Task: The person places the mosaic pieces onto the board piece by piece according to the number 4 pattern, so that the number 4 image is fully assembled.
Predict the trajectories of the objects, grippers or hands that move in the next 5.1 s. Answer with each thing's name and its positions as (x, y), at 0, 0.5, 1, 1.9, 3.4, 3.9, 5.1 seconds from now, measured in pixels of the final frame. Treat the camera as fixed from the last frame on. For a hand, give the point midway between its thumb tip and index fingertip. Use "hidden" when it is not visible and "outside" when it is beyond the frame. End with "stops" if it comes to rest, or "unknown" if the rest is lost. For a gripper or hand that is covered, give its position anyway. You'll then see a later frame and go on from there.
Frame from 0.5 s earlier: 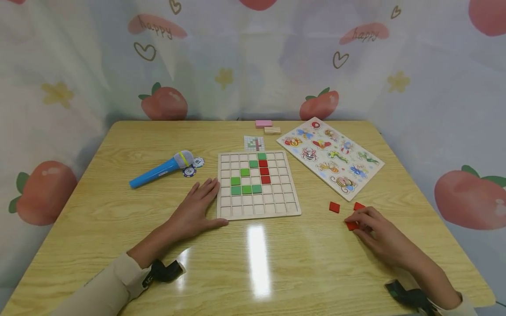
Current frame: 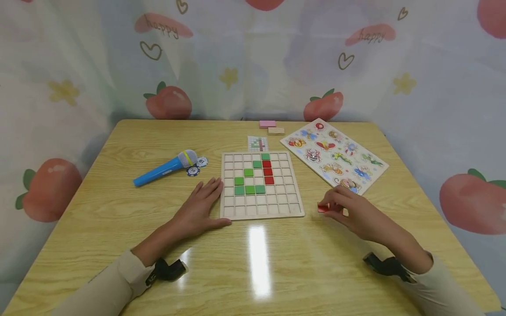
red square mosaic tile: (323, 208) (272, 188) stops
red square mosaic tile: hidden hidden hidden (336, 209) (272, 197) stops
red square mosaic tile: (361, 219) (361, 219) (361, 219) (361, 219) (361, 219) (361, 219) (309, 209)
right hand: (326, 214) (276, 196) (282, 193) (340, 212) (280, 203) (356, 206) (309, 214)

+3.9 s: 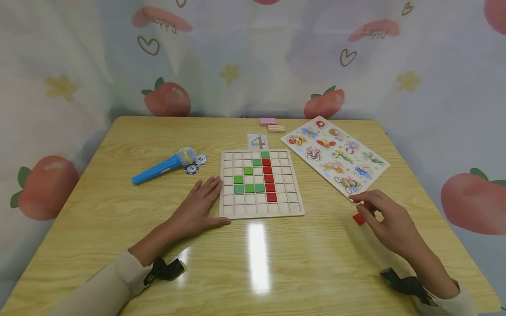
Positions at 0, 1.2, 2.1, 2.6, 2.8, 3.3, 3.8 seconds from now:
red square mosaic tile: (360, 219) (308, 209) (272, 206) stops
red square mosaic tile: (363, 208) (363, 208) (363, 208) (363, 208) (364, 208) (357, 199) (289, 185)
right hand: (356, 207) (309, 214) (279, 212) (365, 195) (369, 204) (361, 203) (296, 191)

